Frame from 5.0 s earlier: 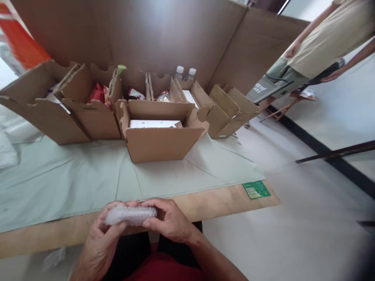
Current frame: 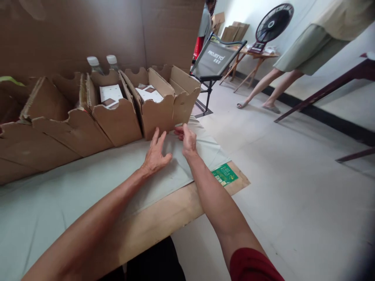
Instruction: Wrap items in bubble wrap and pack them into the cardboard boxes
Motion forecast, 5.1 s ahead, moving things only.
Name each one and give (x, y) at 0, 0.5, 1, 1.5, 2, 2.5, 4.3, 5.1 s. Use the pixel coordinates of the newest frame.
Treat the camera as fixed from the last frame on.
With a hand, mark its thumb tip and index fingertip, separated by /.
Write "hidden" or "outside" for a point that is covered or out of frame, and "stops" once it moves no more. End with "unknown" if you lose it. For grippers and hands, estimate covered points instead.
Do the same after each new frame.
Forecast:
cardboard box with white carton: (112, 108) (112, 108) (112, 108) (116, 142) (151, 177) (8, 182) (48, 159) outside
left hand: (170, 157)/(168, 134) (160, 257)/(170, 221) (155, 267)/(165, 231) (114, 216)/(114, 195) (117, 202)/(110, 175) (19, 206)/outside unknown
right hand: (184, 121)/(176, 128) (161, 133)/(161, 134) (133, 122)/(131, 111) (141, 159)/(140, 160) (186, 214)/(191, 188) (90, 197)/(91, 170) (108, 189)/(112, 170) (111, 188)/(115, 182)

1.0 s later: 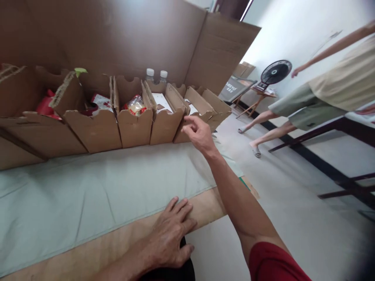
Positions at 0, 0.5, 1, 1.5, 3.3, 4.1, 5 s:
cardboard box with white carton: (164, 113) (180, 142) (207, 175) (104, 157) (120, 145) (98, 151) (98, 151)
bubble wrap sheet: hidden hidden hidden hidden outside outside (85, 227)
left hand: (193, 253)/(197, 225) (163, 203)/(165, 185) (172, 191)/(164, 168) (90, 180)/(69, 177) unknown
right hand: (182, 128)/(179, 119) (200, 159)/(196, 160) (229, 209)/(228, 191) (153, 183)/(151, 161) (151, 180)/(153, 164) (151, 180)/(150, 176) (153, 198)/(149, 191)

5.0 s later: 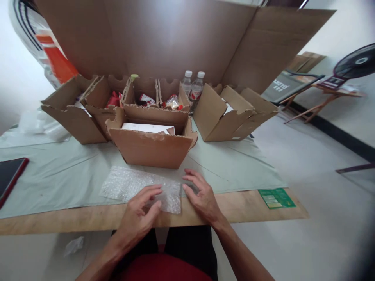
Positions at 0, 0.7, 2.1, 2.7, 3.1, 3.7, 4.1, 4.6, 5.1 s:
cardboard box with white carton: (152, 139) (152, 139) (152, 139) (152, 139) (152, 139) (152, 139) (151, 138) (144, 132) (137, 130)
bubble wrap sheet: (141, 188) (122, 191) (45, 159) stops
long bubble wrap strip: (56, 131) (56, 131) (67, 165) (162, 190) (162, 213) (160, 189) (158, 190) (158, 190) (160, 187)
left hand: (157, 199)/(163, 191) (95, 185)/(105, 181) (43, 175)/(47, 174) (97, 204)/(106, 191) (158, 223)/(164, 206) (119, 185)/(118, 177) (132, 162)/(124, 150) (127, 160)/(118, 146) (143, 194)/(147, 190)
right hand: (186, 185)/(182, 179) (150, 183)/(145, 173) (136, 186)/(133, 179) (166, 189)/(164, 186) (168, 226)/(167, 236) (210, 180)/(209, 176) (184, 167)/(187, 152) (179, 153)/(179, 143) (166, 201)/(161, 190)

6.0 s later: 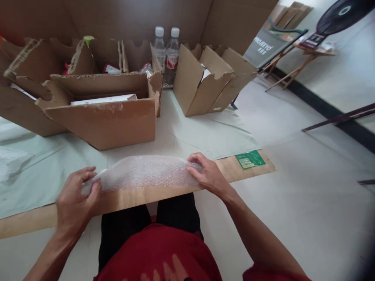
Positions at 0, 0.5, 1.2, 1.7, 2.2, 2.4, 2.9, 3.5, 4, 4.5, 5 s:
long bubble wrap strip: (148, 173) (201, 168) (194, 155) (193, 154) (192, 154) (194, 156) (191, 157) (194, 158) (186, 185) (171, 155) (136, 62)
left hand: (98, 177)/(98, 174) (187, 128)/(202, 115) (180, 172)/(181, 158) (185, 177)/(186, 164) (181, 168)/(182, 162) (184, 178)/(188, 169) (182, 174)/(184, 163) (176, 170)/(171, 162) (181, 187)/(170, 178) (151, 165)/(153, 165) (152, 155)/(155, 157)
right hand: (188, 167)/(187, 162) (213, 184)/(218, 167) (221, 189)/(221, 177) (201, 179)/(193, 175) (201, 178)/(196, 171) (198, 176)/(191, 171) (196, 175)/(191, 168) (198, 170)/(194, 163) (191, 190)/(189, 170) (186, 159)/(184, 148) (157, 65)/(161, 68)

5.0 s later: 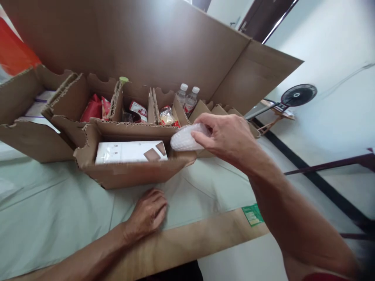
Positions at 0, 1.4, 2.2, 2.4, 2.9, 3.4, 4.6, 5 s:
cardboard box with white carton: (134, 156) (136, 156) (181, 190) (197, 196) (202, 170) (198, 138) (194, 117) (194, 117)
cardboard box with snack bag: (169, 111) (169, 111) (169, 111) (169, 111) (169, 111) (169, 111) (176, 144) (212, 205)
long bubble wrap strip: (189, 138) (279, 219) (279, 219) (279, 219) (279, 219) (279, 219) hidden hidden
left hand: (164, 205)/(168, 209) (98, 194)/(68, 172) (153, 245)/(140, 213) (178, 259)/(160, 218) (209, 248)/(210, 216) (204, 190)/(203, 165) (177, 259)/(182, 251) (155, 222)/(142, 190)
right hand: (194, 130)/(194, 130) (175, 181)/(176, 160) (206, 206)/(208, 185) (223, 199)/(221, 181) (223, 162)/(209, 147) (222, 161)/(210, 161) (181, 163)/(173, 161) (268, 228)/(260, 221)

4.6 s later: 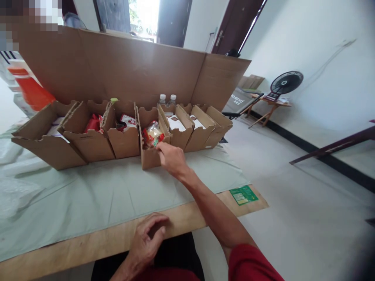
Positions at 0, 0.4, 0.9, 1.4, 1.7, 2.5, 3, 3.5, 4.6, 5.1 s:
cardboard box with snack bag: (152, 137) (184, 179) (165, 158) (166, 151) (170, 147) (166, 148) stops
bubble wrap sheet: (16, 195) (16, 195) (16, 195) (16, 195) (16, 195) (16, 195) (6, 194) (98, 213) (113, 199) (114, 201)
left hand: (162, 225)/(168, 221) (142, 197)/(132, 177) (147, 183)/(142, 171) (146, 180)/(142, 172) (146, 181)/(143, 168) (35, 200)/(27, 190) (33, 203)/(39, 199) (96, 221)/(103, 208) (104, 249)/(110, 224) (103, 227)/(102, 214)
right hand: (160, 152)/(154, 152) (230, 191)/(227, 188) (190, 174)/(189, 167) (185, 167)/(184, 165) (185, 167)/(185, 166) (129, 239)/(118, 238) (129, 224)/(124, 221) (124, 212)/(122, 206) (112, 240)/(105, 243) (127, 216)/(125, 201)

